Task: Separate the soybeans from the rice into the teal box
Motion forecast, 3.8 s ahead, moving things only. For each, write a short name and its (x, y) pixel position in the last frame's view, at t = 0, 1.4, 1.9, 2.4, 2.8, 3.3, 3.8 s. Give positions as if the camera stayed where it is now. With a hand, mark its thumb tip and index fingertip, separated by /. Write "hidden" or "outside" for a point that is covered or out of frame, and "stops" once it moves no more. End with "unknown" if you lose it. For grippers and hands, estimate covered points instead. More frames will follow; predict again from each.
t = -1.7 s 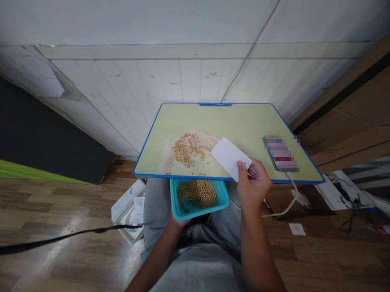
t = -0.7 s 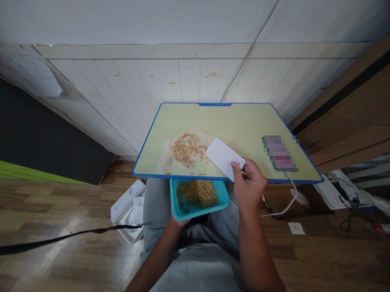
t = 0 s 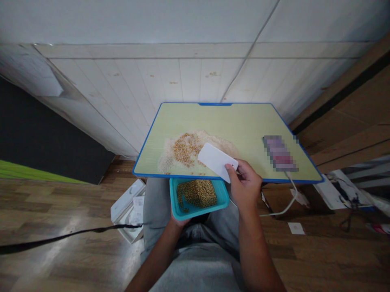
white plastic card: (218, 161) (222, 163) (216, 167) (215, 168) (214, 171) (207, 169) (199, 167)
teal plastic box: (199, 197) hidden hidden (198, 197) (196, 197) (196, 197) (189, 194)
right hand: (226, 165)/(225, 164) (233, 164)/(232, 165) (227, 167)/(226, 167) (226, 168)/(226, 169) (225, 169)/(226, 170) (217, 169)/(217, 169) (209, 170)/(207, 169)

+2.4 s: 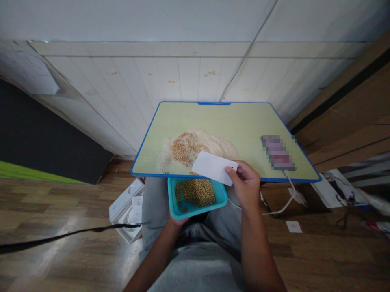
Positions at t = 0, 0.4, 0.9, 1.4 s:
white plastic card: (214, 168) (213, 170) (206, 168) (198, 167)
teal plastic box: (197, 197) (195, 197) (194, 197) (188, 194)
left hand: (180, 185)/(190, 180) (179, 187)/(187, 183) (179, 186)/(187, 179) (173, 187)/(181, 181)
right hand: (225, 167)/(225, 168) (224, 168)/(224, 170) (216, 169)/(215, 169) (208, 169)/(206, 169)

